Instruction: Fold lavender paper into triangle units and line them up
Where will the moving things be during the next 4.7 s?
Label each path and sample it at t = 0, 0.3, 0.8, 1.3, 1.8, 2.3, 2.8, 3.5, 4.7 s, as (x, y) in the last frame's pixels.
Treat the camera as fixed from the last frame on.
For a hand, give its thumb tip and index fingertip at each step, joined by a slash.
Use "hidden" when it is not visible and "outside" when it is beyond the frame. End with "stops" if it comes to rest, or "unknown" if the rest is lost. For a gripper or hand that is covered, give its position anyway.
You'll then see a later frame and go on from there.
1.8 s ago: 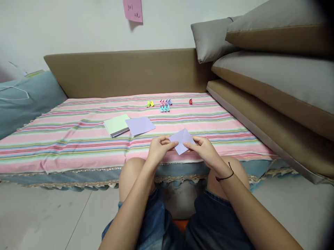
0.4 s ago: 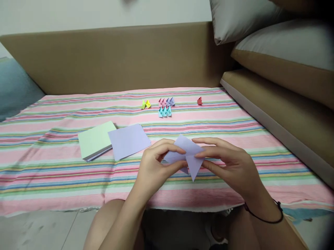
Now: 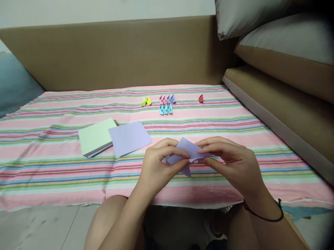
folded lavender paper: (186, 154) (184, 153) (184, 154) (185, 157) (184, 156) (184, 157) (184, 158) (186, 150) (194, 159)
left hand: (191, 159)/(191, 158) (190, 156)/(185, 150) (195, 161)/(183, 142) (189, 148)/(188, 153) (180, 143)/(182, 151) (181, 143)/(183, 150) (183, 144)/(185, 152) (178, 141)/(180, 148) (190, 158)/(190, 155)
right hand: (200, 158)/(198, 154) (196, 156)/(200, 153) (195, 152)/(202, 154) (193, 156)/(200, 156) (187, 154)/(187, 158) (188, 149)/(187, 159) (197, 144)/(196, 161) (188, 151)/(190, 152) (192, 157)/(193, 140)

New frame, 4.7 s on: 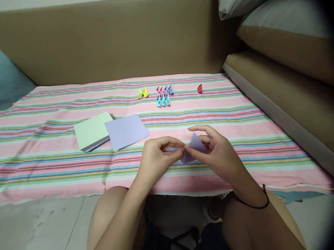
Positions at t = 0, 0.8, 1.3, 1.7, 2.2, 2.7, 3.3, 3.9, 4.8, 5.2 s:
folded lavender paper: (190, 150) (192, 144) (189, 139) (189, 138) (182, 135) (181, 141) (183, 139) (182, 142) stops
left hand: (185, 149)/(186, 147) (193, 148)/(190, 147) (187, 147)/(185, 141) (184, 147)/(184, 142) (164, 129)/(173, 127) (176, 143)/(179, 137) (183, 141)/(179, 140) (183, 139)/(183, 142) (179, 136)/(178, 141) (179, 137)/(179, 141)
right hand: (188, 149)/(188, 131) (192, 137)/(197, 125) (193, 136)/(195, 129) (194, 135)/(194, 133) (196, 142)/(187, 140) (192, 146)/(186, 145) (190, 140)/(191, 141) (188, 143)/(193, 144) (180, 149)/(181, 146) (181, 144)/(181, 150)

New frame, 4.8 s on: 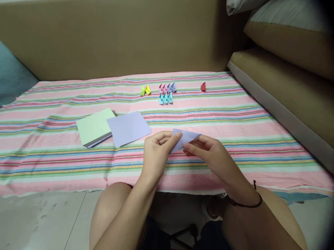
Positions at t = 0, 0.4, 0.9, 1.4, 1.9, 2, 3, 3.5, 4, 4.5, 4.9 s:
folded lavender paper: (183, 139) (183, 139) (185, 140) (184, 140) (184, 141) (182, 141) (184, 143) (191, 133) (185, 152) (191, 151) (188, 154)
left hand: (182, 134)/(182, 138) (183, 134)/(182, 138) (184, 135)/(185, 139) (184, 135)/(184, 140) (180, 131)/(182, 141) (177, 131)/(176, 142) (180, 132)/(179, 144) (185, 133)/(188, 137) (182, 151)/(187, 153) (170, 141)/(175, 140) (187, 149)/(190, 150)
right hand: (183, 146)/(184, 144) (184, 142)/(184, 148) (191, 135)/(189, 149) (198, 133)/(195, 145) (191, 137)/(191, 146) (191, 135)/(187, 147) (187, 138)/(190, 153) (196, 131)/(193, 135) (191, 148)/(190, 156) (199, 148)/(200, 155) (192, 149)/(192, 156)

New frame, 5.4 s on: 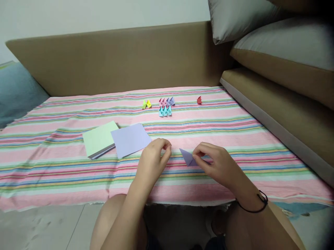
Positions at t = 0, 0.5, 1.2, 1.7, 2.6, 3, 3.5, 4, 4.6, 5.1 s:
folded lavender paper: (188, 158) (188, 161) (185, 160) (186, 148) (185, 152) (186, 149) (188, 148) (188, 150) (186, 152) (187, 148)
left hand: (171, 147)/(172, 150) (177, 153)/(179, 156) (181, 150)/(182, 153) (186, 150)/(180, 144) (181, 145)/(178, 144) (181, 145)/(180, 144) (182, 145)/(183, 142) (185, 148)/(177, 140) (192, 153)/(191, 149) (183, 144)/(186, 152)
right hand: (196, 155)/(197, 162) (194, 157)/(195, 163) (189, 154)/(186, 159) (193, 147)/(190, 148) (190, 156)/(187, 148) (192, 152)/(187, 147) (189, 151)/(184, 142) (186, 155)/(188, 145) (192, 151)/(191, 147) (191, 153)/(191, 142)

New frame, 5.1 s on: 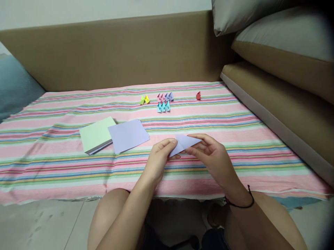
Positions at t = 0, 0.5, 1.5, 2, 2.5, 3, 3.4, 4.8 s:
folded lavender paper: (183, 144) (187, 145) (191, 146) (191, 143) (186, 141) (185, 145) (189, 147) (192, 144)
left hand: (179, 139)/(182, 147) (182, 142)/(183, 144) (184, 140)/(184, 138) (182, 149)/(191, 139) (180, 141)/(183, 136) (181, 140)/(179, 140) (187, 145)/(186, 149) (189, 146)/(185, 131)
right hand: (187, 149)/(188, 138) (193, 142)/(189, 142) (191, 148)/(191, 151) (196, 145)/(192, 138) (197, 143)/(191, 134) (192, 140)/(188, 136) (192, 141)/(191, 138) (197, 140)/(199, 137)

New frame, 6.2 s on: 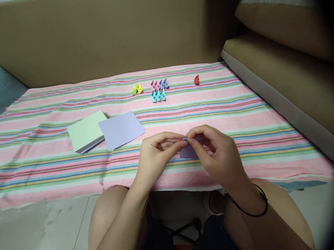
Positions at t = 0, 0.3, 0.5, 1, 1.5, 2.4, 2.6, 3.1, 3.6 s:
folded lavender paper: (189, 149) (189, 150) (190, 150) (188, 149) (189, 151) (187, 144) (191, 139) (193, 142) (189, 145)
left hand: (188, 145)/(186, 137) (186, 144)/(185, 140) (186, 143)/(186, 141) (184, 144)/(182, 137) (185, 143)/(181, 138) (181, 139)/(176, 128) (181, 140)/(180, 130) (184, 143)/(184, 142) (183, 144)/(183, 144)
right hand: (190, 140)/(188, 141) (191, 141)/(188, 144) (192, 142)/(188, 145) (190, 142)/(189, 144) (191, 141)/(189, 142) (183, 142)/(188, 136) (186, 140)/(187, 134) (182, 142)/(184, 138) (188, 133)/(185, 143)

